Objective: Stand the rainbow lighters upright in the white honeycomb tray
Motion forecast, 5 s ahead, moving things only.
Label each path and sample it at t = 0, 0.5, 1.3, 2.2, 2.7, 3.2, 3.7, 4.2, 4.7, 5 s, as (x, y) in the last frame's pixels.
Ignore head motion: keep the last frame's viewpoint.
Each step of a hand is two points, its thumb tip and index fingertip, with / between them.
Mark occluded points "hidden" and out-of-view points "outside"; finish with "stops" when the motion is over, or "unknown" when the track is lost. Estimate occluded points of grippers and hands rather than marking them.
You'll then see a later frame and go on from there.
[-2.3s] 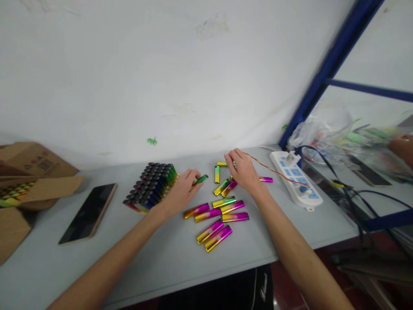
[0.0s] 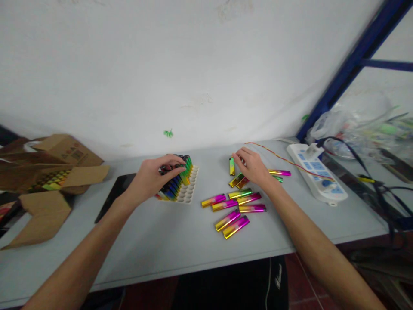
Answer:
green-gold lighter: (232, 166) (232, 166) (232, 166) (222, 163) (200, 175) (200, 171) (183, 173) (184, 175) (184, 176) hidden
left hand: (186, 168)/(184, 166) (185, 172)/(186, 175) (182, 169)/(185, 171) (227, 166)/(224, 168) (204, 164)/(201, 181) (204, 157)/(206, 164) (185, 173)/(184, 173) (185, 177)/(185, 179) (185, 177)/(188, 179) (195, 176)/(198, 169)
right hand: (233, 156)/(237, 164) (232, 156)/(236, 165) (245, 146)/(247, 155) (245, 146)/(246, 155) (241, 149)/(245, 159) (240, 151)/(244, 160) (240, 150)/(243, 161) (241, 150)/(243, 160) (242, 149)/(245, 158) (243, 147)/(246, 157)

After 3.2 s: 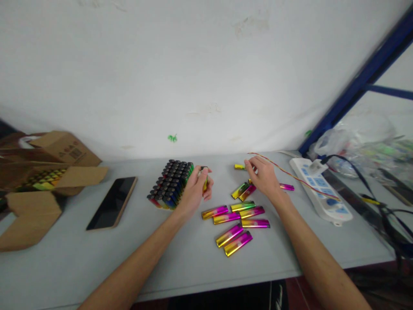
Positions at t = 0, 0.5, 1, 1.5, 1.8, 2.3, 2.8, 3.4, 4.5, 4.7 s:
green-gold lighter: (205, 181) (186, 181) (187, 183) (186, 184) hidden hidden hidden hidden hidden hidden
green-gold lighter: (240, 189) (240, 189) (240, 189) (240, 189) (240, 189) (241, 184) (209, 184) (204, 184) (181, 190) (182, 190)
left hand: (210, 167)/(211, 173) (188, 182)/(187, 180) (188, 186)/(187, 188) (188, 185)/(190, 188) (199, 185)/(202, 177) (244, 186)/(239, 184) (213, 173)/(215, 184) (207, 173)/(208, 189) (188, 192)/(185, 194) (186, 189)/(188, 188)
right hand: (246, 162)/(249, 171) (245, 161)/(248, 172) (246, 161)/(248, 171) (247, 160)/(249, 170) (249, 159)/(250, 168) (260, 153)/(260, 163) (251, 159)/(253, 168) (245, 162)/(248, 171) stops

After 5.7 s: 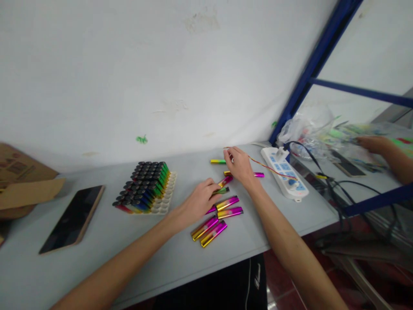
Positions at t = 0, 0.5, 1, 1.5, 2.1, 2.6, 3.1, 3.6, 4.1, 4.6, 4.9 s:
green-gold lighter: (221, 191) (174, 185) (177, 189) (156, 190) (149, 202) hidden hidden hidden hidden hidden hidden
green-gold lighter: (219, 161) (219, 161) (219, 161) (219, 161) (219, 161) (219, 161) (214, 165) (181, 187) (181, 190) (183, 182) (156, 197)
left hand: (221, 194)/(221, 196) (176, 175)/(177, 193) (178, 176)/(181, 194) (165, 187)/(166, 184) (154, 200)/(158, 199) (184, 185)/(186, 177) (215, 170)/(217, 166) (181, 177)/(181, 192) (178, 180)/(177, 197) (186, 179)/(188, 184) (160, 201)/(162, 195)
right hand: (224, 151)/(226, 160) (219, 155)/(223, 164) (217, 157)/(221, 166) (217, 157)/(221, 166) (218, 155)/(222, 164) (242, 139)/(243, 156) (245, 139)/(243, 157) (235, 144)/(238, 162) (230, 146)/(235, 164) stops

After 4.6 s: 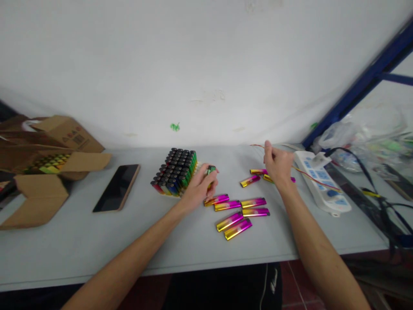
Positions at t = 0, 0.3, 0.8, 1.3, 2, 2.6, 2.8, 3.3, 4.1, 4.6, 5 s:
green-gold lighter: (210, 172) (186, 183) (182, 188) hidden hidden hidden hidden hidden hidden hidden hidden
green-gold lighter: (269, 178) (269, 178) (269, 178) (269, 178) (269, 178) hidden hidden hidden (223, 182) (222, 183) (218, 183)
pink-gold lighter: (217, 200) (217, 200) (217, 200) (217, 200) (218, 194) (218, 190) (223, 176) stops
pink-gold lighter: (227, 205) (227, 205) (227, 205) (227, 205) (227, 205) (231, 198) (232, 183) (229, 183) hidden hidden hidden
pink-gold lighter: (254, 202) (254, 202) (254, 202) (254, 202) (254, 202) (246, 198) (250, 189) (245, 188) stops
pink-gold lighter: (230, 221) (230, 221) (230, 221) (230, 221) (230, 221) (234, 211) (235, 193) (228, 189) stops
pink-gold lighter: (238, 229) (238, 229) (238, 229) (238, 229) (238, 229) (241, 217) (238, 197) (231, 192) stops
pink-gold lighter: (250, 181) (250, 181) (250, 181) (250, 181) (250, 181) (250, 181) (246, 178) (242, 174) stops
pink-gold lighter: (259, 171) (259, 171) (259, 171) (259, 171) (250, 168) (248, 170) (243, 167) stops
pink-gold lighter: (292, 179) (292, 179) (292, 179) (292, 179) (292, 179) (267, 183) (258, 181) (256, 176) hidden hidden hidden
left hand: (218, 170)/(217, 175) (196, 187)/(195, 182) (186, 189)/(186, 186) (189, 186)/(196, 177) (276, 182)/(280, 181) (247, 222)/(255, 200) (242, 200)/(249, 188) (235, 188)/(239, 180) (228, 187)/(227, 191) (225, 182)/(227, 190) (221, 180)/(221, 183)
right hand: (266, 143)/(266, 163) (265, 143)/(265, 162) (264, 143)/(265, 162) (329, 133)/(298, 146) (301, 132)/(295, 140) (262, 186)/(255, 174) (255, 185)/(247, 173) (263, 176)/(255, 167) (226, 169)/(226, 168) (239, 159)/(239, 165) (244, 155)/(242, 163)

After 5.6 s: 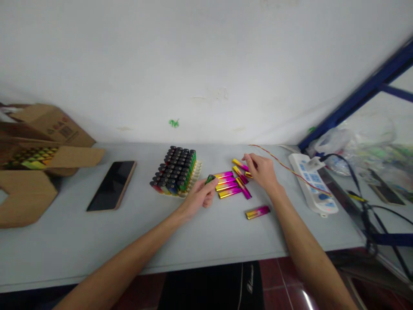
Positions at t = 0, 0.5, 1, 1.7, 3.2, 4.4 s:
white honeycomb tray of lighters: (176, 173) (176, 173) (176, 173) (176, 173) (177, 176) (186, 176)
green-gold lighter: (210, 181) (209, 181) (200, 179) (181, 191) hidden hidden
left hand: (220, 179)/(210, 192) (219, 181)/(208, 195) (211, 179)/(204, 186) (185, 199)/(185, 192) (155, 148)/(163, 147) (178, 151)/(180, 155)
right hand: (245, 157)/(243, 165) (249, 156)/(246, 162) (242, 159)/(242, 169) (243, 158)/(242, 167) (198, 173)/(196, 174) (208, 174)/(203, 177)

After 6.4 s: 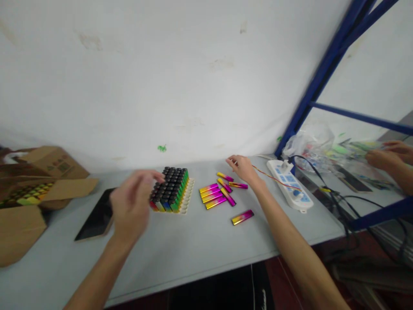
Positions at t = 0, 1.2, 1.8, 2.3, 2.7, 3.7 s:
pink-gold lighter: (208, 188) (201, 184) (205, 185) (199, 167) (193, 173) (193, 172)
right hand: (225, 162)/(226, 164) (237, 161)/(237, 164) (236, 162)/(235, 165) (236, 161)/(233, 164) (234, 163)/(232, 167) (234, 163)/(234, 169)

